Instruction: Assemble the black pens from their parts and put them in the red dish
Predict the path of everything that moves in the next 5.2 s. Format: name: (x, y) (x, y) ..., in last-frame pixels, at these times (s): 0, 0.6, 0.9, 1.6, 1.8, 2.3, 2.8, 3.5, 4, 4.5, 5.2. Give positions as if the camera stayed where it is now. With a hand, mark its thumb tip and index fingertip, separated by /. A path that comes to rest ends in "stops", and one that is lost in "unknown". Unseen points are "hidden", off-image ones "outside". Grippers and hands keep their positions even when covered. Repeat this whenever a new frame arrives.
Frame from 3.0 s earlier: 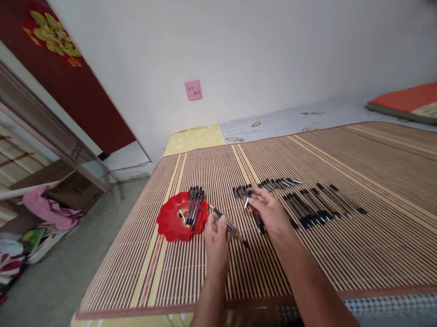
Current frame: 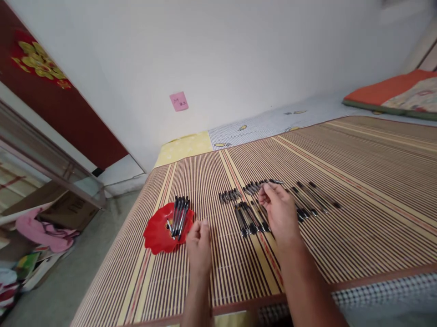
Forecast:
black pen with clear barrel: (241, 221) (239, 222) (231, 219) (203, 222) (202, 222) (201, 224) (200, 225) (202, 232) (202, 229) stops
thin black ink refill: hidden hidden hidden (237, 219) (237, 219) (237, 219) (239, 217) (210, 226) (213, 221) (212, 219) (213, 214)
left hand: (204, 219)/(202, 236) (210, 218)/(211, 232) (212, 219)/(212, 233) (204, 219)/(207, 219) (202, 221)/(204, 219) (203, 222)/(204, 221) (201, 221)/(203, 221) (207, 222)/(204, 227) (205, 224)/(203, 223) stops
right hand: (263, 183)/(263, 187) (241, 223)/(244, 226) (238, 224)/(240, 227) (240, 216)/(241, 223) (242, 219)/(243, 225) (241, 227)/(243, 227) (239, 218)/(242, 223) (221, 230)/(225, 233) (220, 224)/(220, 219) (221, 216)/(224, 216) (218, 209)/(219, 207)

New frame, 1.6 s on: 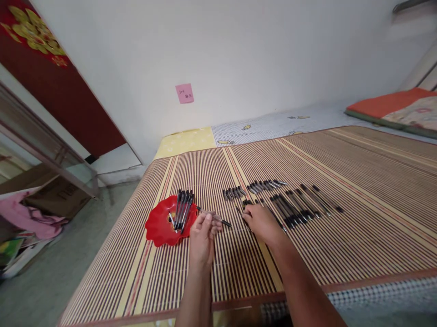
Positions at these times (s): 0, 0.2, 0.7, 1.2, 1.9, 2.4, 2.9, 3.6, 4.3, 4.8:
black pen with clear barrel: (214, 217) (212, 217) (211, 219) (209, 219) (212, 226) (212, 223) (210, 222) (211, 220) (202, 216) (202, 217)
thin black ink refill: (242, 216) (242, 216) (242, 216) (243, 215) (216, 222) (219, 217) (219, 215) (221, 210) (241, 197) (241, 198)
left hand: (212, 214)/(213, 214) (210, 216)/(210, 214) (210, 217)/(210, 216) (209, 216)/(209, 217) (214, 218)/(210, 223) (213, 219)/(209, 218) (210, 219)/(206, 217) (213, 219)/(210, 215) (200, 216)/(199, 214) (200, 216)/(200, 215)
right hand: (245, 214)/(246, 221) (246, 217)/(247, 223) (244, 225)/(246, 225) (243, 216)/(246, 221) (228, 226)/(232, 229) (228, 220)/(228, 215) (230, 213)/(232, 213) (227, 205)/(228, 203) (253, 190)/(254, 191) (253, 190)/(254, 189)

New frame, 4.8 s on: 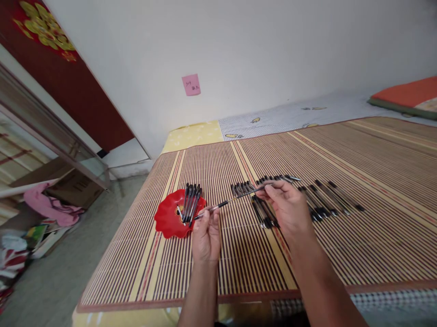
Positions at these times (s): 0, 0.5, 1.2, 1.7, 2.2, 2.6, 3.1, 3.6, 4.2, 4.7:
black pen with clear barrel: (211, 211) (216, 212) (215, 214) (217, 212) (219, 213) (220, 214) (218, 214) (215, 212) (215, 215) (231, 221)
thin black ink refill: (251, 193) (232, 204) (230, 210) (234, 207) hidden hidden hidden hidden hidden hidden
clear and black pen cap: (233, 190) (233, 190) (233, 190) (233, 190) (233, 190) (233, 190) (233, 190) (233, 190) (229, 194) (250, 196)
left hand: (208, 210)/(208, 209) (216, 213)/(214, 209) (218, 214)/(216, 210) (219, 213)/(216, 210) (220, 213)/(218, 209) (222, 215)/(220, 210) (219, 213)/(218, 209) (214, 212)/(214, 209) (213, 211)/(217, 209) (230, 215)/(239, 214)
right hand: (265, 185)/(266, 184) (236, 203)/(235, 199) (238, 205)/(244, 214) (238, 207)/(239, 206) (239, 205)/(239, 210) (239, 203)/(247, 218) (236, 206)/(243, 219) (237, 202)/(236, 218) (229, 193)/(229, 190) (250, 191)/(251, 192)

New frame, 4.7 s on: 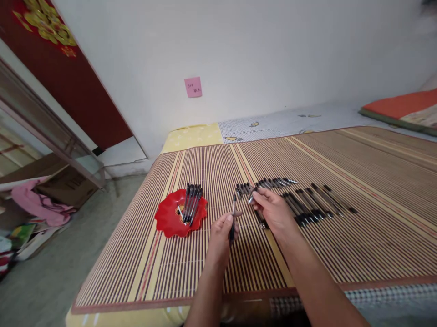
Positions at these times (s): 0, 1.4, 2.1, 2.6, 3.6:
black pen with clear barrel: (233, 221) (216, 209) (241, 212) (197, 204) (205, 204)
clear and black pen cap: (253, 196) (238, 203) (250, 199) (202, 192) (210, 194)
left hand: (233, 214)/(241, 214) (211, 211)/(207, 210) (239, 219)/(238, 215) (198, 208)/(194, 207) (197, 211)/(197, 208)
right hand: (252, 192)/(252, 193) (231, 205)/(233, 204) (248, 193)/(247, 191) (252, 188)/(249, 188) (252, 189)/(247, 189)

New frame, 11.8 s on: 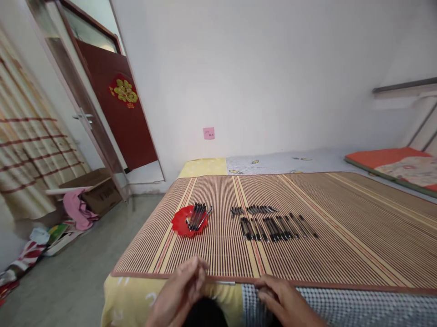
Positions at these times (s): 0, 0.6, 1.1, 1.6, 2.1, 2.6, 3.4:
black pen with clear barrel: (244, 229) (244, 229) (244, 229) (244, 229) (244, 229) (242, 227) (221, 216)
left hand: (197, 258)/(204, 267) (221, 216)/(223, 217) (221, 218)/(222, 221) (221, 219)/(222, 221) (223, 219)/(223, 221) (224, 218)/(225, 222) (219, 217)/(219, 215)
right hand: (259, 289)/(254, 290) (247, 226)/(245, 229) (246, 227)/(243, 229) (254, 226)/(251, 227) (247, 231)/(246, 232) (247, 230)/(250, 236) (243, 236)/(245, 238)

